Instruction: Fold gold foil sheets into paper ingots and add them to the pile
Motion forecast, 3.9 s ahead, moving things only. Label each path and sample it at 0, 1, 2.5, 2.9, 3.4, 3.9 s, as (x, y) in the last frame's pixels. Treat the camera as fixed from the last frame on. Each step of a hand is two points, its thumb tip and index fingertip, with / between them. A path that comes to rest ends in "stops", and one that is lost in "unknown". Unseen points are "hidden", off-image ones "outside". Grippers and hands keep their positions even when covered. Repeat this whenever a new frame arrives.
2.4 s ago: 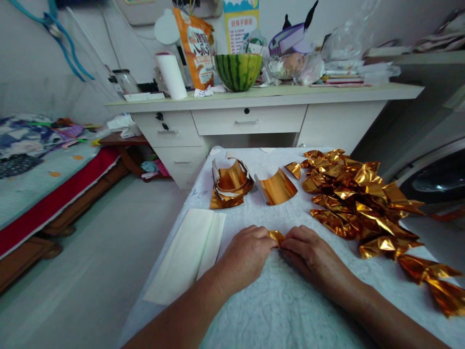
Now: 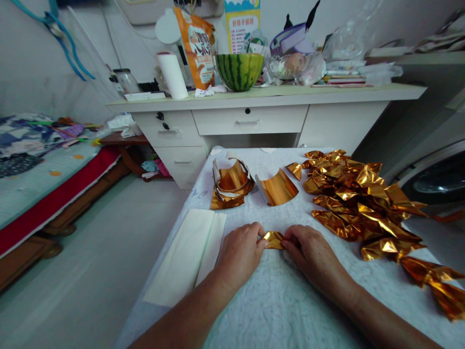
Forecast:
folded gold foil ingot: (273, 239) (278, 242) (280, 240) (280, 244) (281, 251) (278, 255)
left hand: (264, 242)/(264, 238) (266, 241)/(267, 243) (273, 238)/(268, 253) (272, 245)/(279, 237) (272, 249)/(276, 249) (273, 247)/(276, 255)
right hand: (284, 241)/(285, 247) (289, 242)/(290, 248) (285, 241)/(286, 254) (288, 238)/(289, 249) (290, 240)/(290, 247) (288, 253)/(282, 256)

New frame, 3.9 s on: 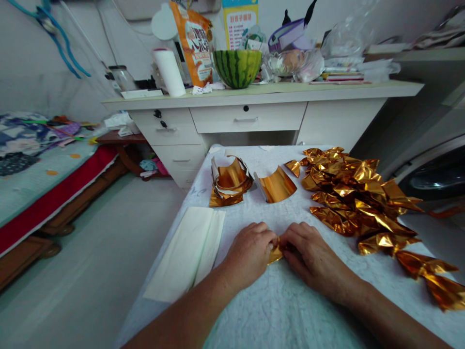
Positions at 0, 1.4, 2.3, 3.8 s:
folded gold foil ingot: (276, 251) (279, 247) (282, 247) (282, 240)
left hand: (271, 243)/(275, 251) (272, 256)/(275, 250) (265, 257)/(275, 250) (269, 235)/(275, 240)
right hand: (287, 249)/(281, 252) (286, 245)/(283, 239) (303, 240)/(288, 227) (298, 237)/(294, 238)

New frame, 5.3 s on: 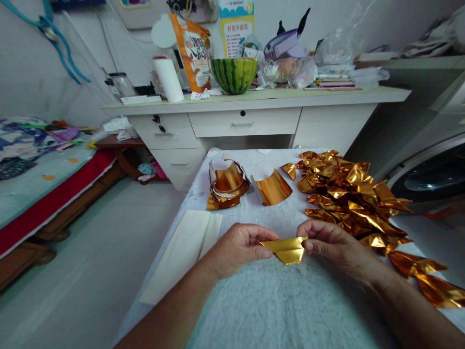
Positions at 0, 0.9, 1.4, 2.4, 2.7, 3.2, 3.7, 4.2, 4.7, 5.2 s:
folded gold foil ingot: (286, 249) (286, 251) (286, 253) (287, 256) (285, 258) (283, 243) (280, 244) stops
left hand: (274, 257)/(279, 241) (275, 253)/(271, 247) (277, 255)/(268, 250) (277, 261)/(269, 251) (277, 261)/(268, 253) (265, 245)/(274, 249) (267, 241)/(268, 244) (261, 237)/(264, 243) stops
right hand: (303, 243)/(302, 244) (306, 253)/(305, 252) (305, 254)/(304, 255) (303, 258)/(305, 259) (301, 261)/(305, 259) (294, 238)/(292, 234) (289, 241)/(294, 248) (286, 248)/(288, 254) (289, 242)/(289, 252) (289, 242)/(287, 247)

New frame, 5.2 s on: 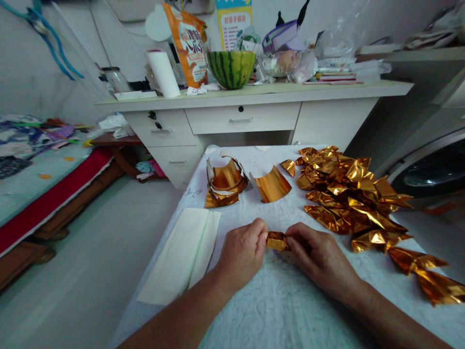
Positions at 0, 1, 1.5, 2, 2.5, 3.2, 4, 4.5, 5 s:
folded gold foil ingot: (276, 241) (277, 240) (279, 242) (279, 239) (279, 239) (276, 235) (286, 245) (286, 252) (285, 252)
left hand: (263, 235)/(266, 241) (265, 233)/(271, 237) (268, 236)/(274, 242) (268, 233)/(273, 238) (267, 233)/(273, 237) (263, 233)/(267, 234) (275, 249)/(272, 243) (277, 255)/(269, 248) (279, 255)/(270, 247)
right hand: (288, 239)/(286, 244) (290, 239)/(286, 243) (290, 238)/(288, 243) (291, 235)/(288, 239) (289, 236)/(284, 241) (296, 243)/(284, 232) (302, 237)/(300, 241) (299, 246)/(299, 250) (300, 248)/(300, 250)

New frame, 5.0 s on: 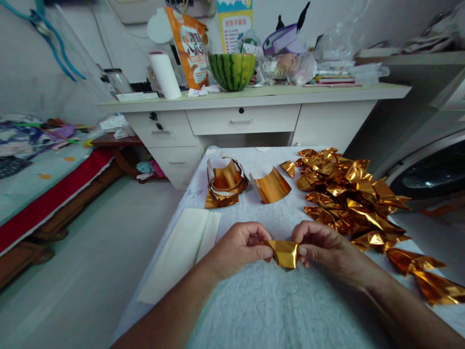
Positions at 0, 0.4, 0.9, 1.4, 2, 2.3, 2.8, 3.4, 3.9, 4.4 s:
folded gold foil ingot: (284, 253) (284, 252) (284, 249) (284, 247) (284, 246) (285, 246) (284, 233) (304, 204) (375, 175) (383, 178)
left hand: (278, 255)/(270, 248) (277, 245)/(270, 247) (278, 240)/(268, 241) (275, 242)/(268, 238) (275, 240)/(264, 239) (274, 242)/(267, 239) (265, 243)/(274, 247) (257, 235)/(267, 213) (260, 236)/(269, 220) (262, 238)/(271, 225)
right hand: (299, 248)/(300, 251) (297, 246)/(299, 249) (295, 246)/(299, 249) (300, 241)/(300, 242) (297, 246)/(300, 251) (299, 242)/(295, 240) (299, 232)/(295, 226) (322, 217)/(316, 214) (398, 192)/(400, 185) (403, 191)/(414, 178)

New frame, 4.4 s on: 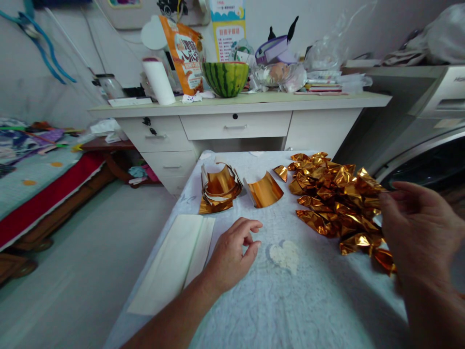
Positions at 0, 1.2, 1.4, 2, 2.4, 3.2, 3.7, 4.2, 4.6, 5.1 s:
white-backed gold foil sheet: (264, 191) (264, 191) (263, 188) (263, 189) (263, 192) (268, 233) (261, 222) (261, 233) (266, 245) (266, 259)
left hand: (255, 243)/(263, 230) (246, 237)/(253, 237) (246, 237)/(254, 238) (248, 238)/(255, 239) (248, 238)/(254, 239) (251, 230)/(248, 234) (245, 222)/(244, 218) (239, 224)/(240, 214) (243, 231)/(246, 221) (242, 233)/(247, 227)
right hand: (385, 195)/(394, 182) (256, 211)/(255, 205) (258, 206)/(257, 208) (263, 204)/(263, 208) (265, 203)/(264, 209) (284, 227)/(285, 227) (286, 242)/(281, 241) (287, 245)/(284, 247) (290, 256)/(283, 252) (292, 275)/(281, 277)

